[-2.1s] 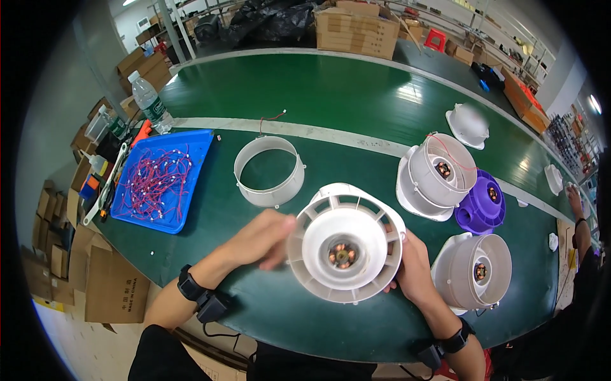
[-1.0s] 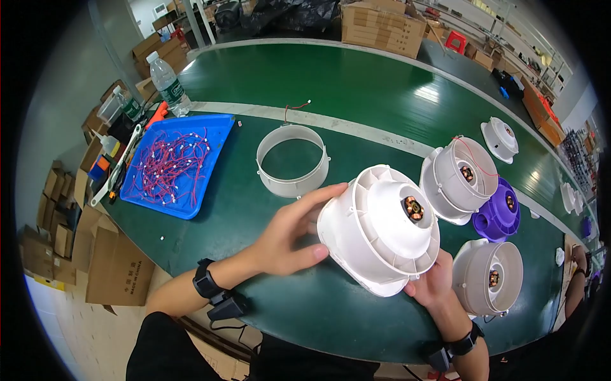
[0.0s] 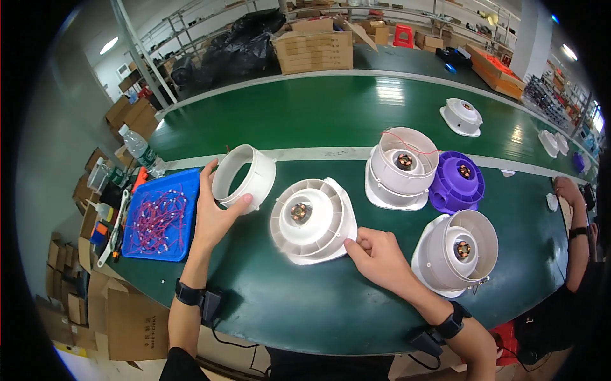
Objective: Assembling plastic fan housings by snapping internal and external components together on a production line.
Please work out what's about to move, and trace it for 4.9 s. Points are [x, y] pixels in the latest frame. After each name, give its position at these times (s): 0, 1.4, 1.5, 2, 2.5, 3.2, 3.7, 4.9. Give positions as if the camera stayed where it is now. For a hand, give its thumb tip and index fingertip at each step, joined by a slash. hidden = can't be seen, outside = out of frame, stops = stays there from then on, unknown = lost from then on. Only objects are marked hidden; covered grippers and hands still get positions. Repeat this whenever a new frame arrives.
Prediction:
white plastic ring with red wire: [244, 178] [271, 178] [266, 176] [251, 173] [253, 176] [215, 182] [228, 221] [246, 210]
left hand: [252, 201]/[217, 162] [236, 201]/[245, 147] [221, 191]/[242, 147] [190, 177]/[254, 160] [190, 186]/[249, 159] [164, 196]/[237, 159] [223, 249]/[213, 188] [253, 225]/[250, 171]

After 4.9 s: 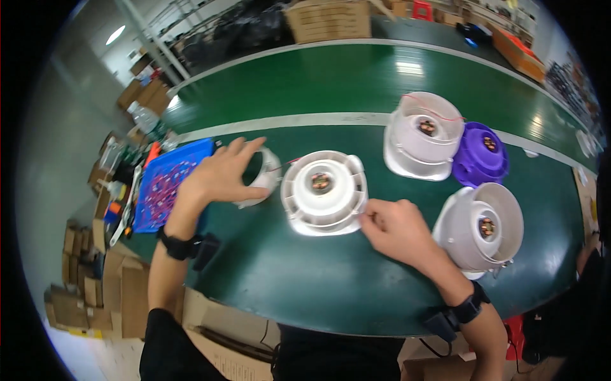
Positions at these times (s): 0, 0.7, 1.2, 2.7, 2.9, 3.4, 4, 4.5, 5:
white fan base with motor: [324, 192] [324, 192] [324, 192] [324, 192] [324, 192] [324, 192] [298, 131] [290, 92] [303, 71]
white plastic ring with red wire: [256, 177] [286, 174] [331, 179] [317, 191] [319, 190] [319, 189] [293, 105] [290, 72] [298, 53]
left hand: [263, 193]/[260, 138] [281, 198]/[311, 116] [353, 178]/[341, 117] [324, 214]/[338, 143] [324, 217]/[343, 145] [318, 219]/[345, 149] [290, 128]/[305, 82] [277, 95]/[288, 52] [412, 142]/[418, 83]

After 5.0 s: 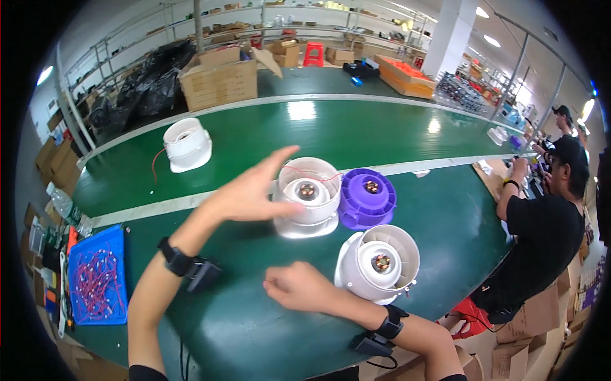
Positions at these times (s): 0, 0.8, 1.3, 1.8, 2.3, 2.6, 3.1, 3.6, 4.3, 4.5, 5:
white fan base with motor: [306, 206] [283, 219] [245, 272] [244, 270] [222, 267] [207, 264] stops
white plastic ring with red and black wires: [308, 189] [283, 201] [234, 248] [177, 220] [222, 258] [237, 265] [225, 285] [246, 273] [238, 285] [241, 279] [237, 256]
left hand: [297, 209]/[296, 151] [284, 242]/[264, 197] [244, 295]/[213, 244] [150, 239]/[188, 254] [228, 306]/[216, 278] [235, 297]/[223, 273] [212, 307]/[189, 269] [260, 323]/[232, 316] [220, 325]/[231, 311] [241, 320]/[240, 312] [229, 304]/[231, 299]
right hand: [267, 284]/[273, 286] [266, 287]/[274, 288] [294, 249]/[291, 240] [285, 262]/[278, 257] [284, 288]/[275, 271] [308, 276]/[263, 300] [272, 318]/[249, 314] [272, 309]/[259, 298] [276, 299]/[252, 278] [271, 292]/[258, 257] [283, 286]/[268, 261]

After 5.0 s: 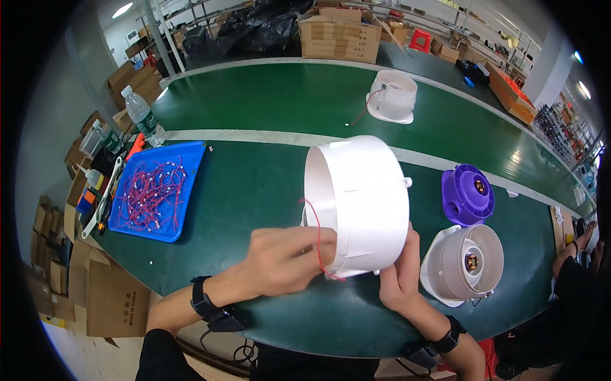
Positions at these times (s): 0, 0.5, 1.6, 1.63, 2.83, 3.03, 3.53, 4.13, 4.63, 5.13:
white fan base with motor: [311, 205] [311, 205] [311, 205] [311, 205] [340, 211] [339, 218] [337, 230] [347, 208] [314, 231] [318, 225]
white plastic ring with red and black wires: [357, 207] [372, 223] [323, 203] [313, 187] [274, 166] stops
left hand: [320, 256]/[328, 251] [327, 257]/[344, 253] [316, 246]/[304, 187] [309, 228]/[295, 174] [320, 256]/[317, 181] [309, 257]/[308, 171] [295, 197]/[309, 181] [278, 183]/[299, 162] [255, 189]/[315, 171] [311, 284]/[281, 161]
right hand: [379, 254]/[381, 223] [351, 287]/[350, 263] [361, 269]/[344, 264] [361, 271]/[343, 269] [350, 258]/[359, 246] [374, 249]/[373, 244] [381, 247]/[368, 257] [384, 252]/[373, 242] [352, 264]/[355, 242] [355, 272]/[369, 203]

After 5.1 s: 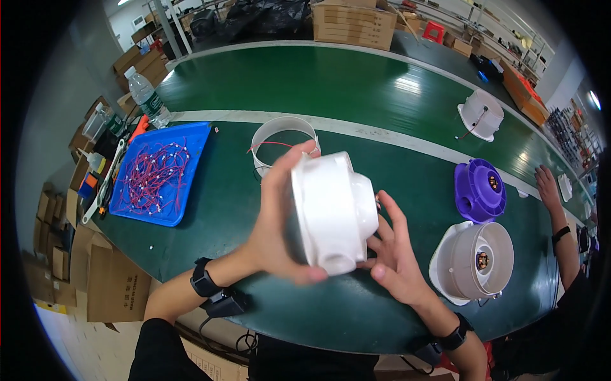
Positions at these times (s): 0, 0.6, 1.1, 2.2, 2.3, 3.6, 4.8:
white fan base with motor: [331, 213] [368, 247] [380, 240] [350, 229] [348, 229] [367, 209] [297, 246]
white plastic ring with red and black wires: [284, 147] [284, 147] [284, 147] [284, 147] [284, 147] [258, 166] [283, 228]
left hand: [321, 276]/[293, 142] [346, 296]/[358, 243] [342, 255]/[332, 170] [294, 165]/[300, 152] [288, 155]/[291, 140] [268, 181]/[272, 119] [299, 251]/[287, 179]
right hand: [366, 265]/[383, 192] [365, 300]/[388, 191] [415, 284]/[383, 212] [352, 271]/[378, 202] [352, 270]/[375, 204] [370, 248]/[407, 184] [371, 262]/[367, 256]

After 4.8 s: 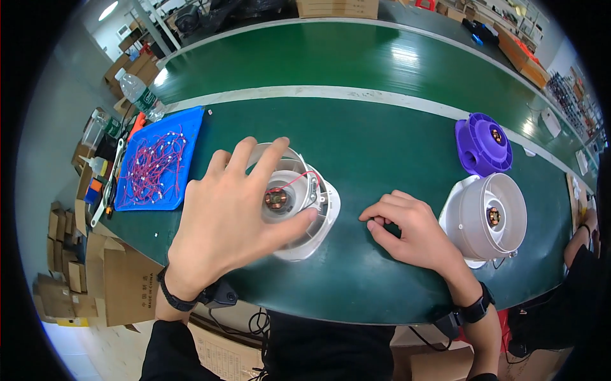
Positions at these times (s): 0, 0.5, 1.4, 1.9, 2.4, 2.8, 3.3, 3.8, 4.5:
white fan base with motor: [294, 210] [294, 210] [294, 210] [294, 210] [294, 210] [294, 210] [304, 206] [331, 104] [330, 53]
white plastic ring with red and black wires: [275, 189] [288, 198] [288, 198] [287, 198] [291, 197] [290, 198] [296, 191] [334, 81] [324, 36]
left hand: [297, 215]/[278, 143] [275, 249]/[299, 153] [289, 240]/[279, 146] [288, 242]/[278, 143] [296, 243]/[287, 146] [294, 243]/[292, 152] [302, 237]/[304, 152] [342, 103]/[339, 50] [322, 47]/[317, 11]
right hand: [376, 225]/[371, 219] [375, 231]/[373, 227] [375, 230]/[373, 227] [375, 230]/[373, 227] [377, 231]/[371, 226] [376, 231]/[372, 226] [374, 228]/[370, 223] [368, 229]/[364, 226] [358, 228]/[357, 227]

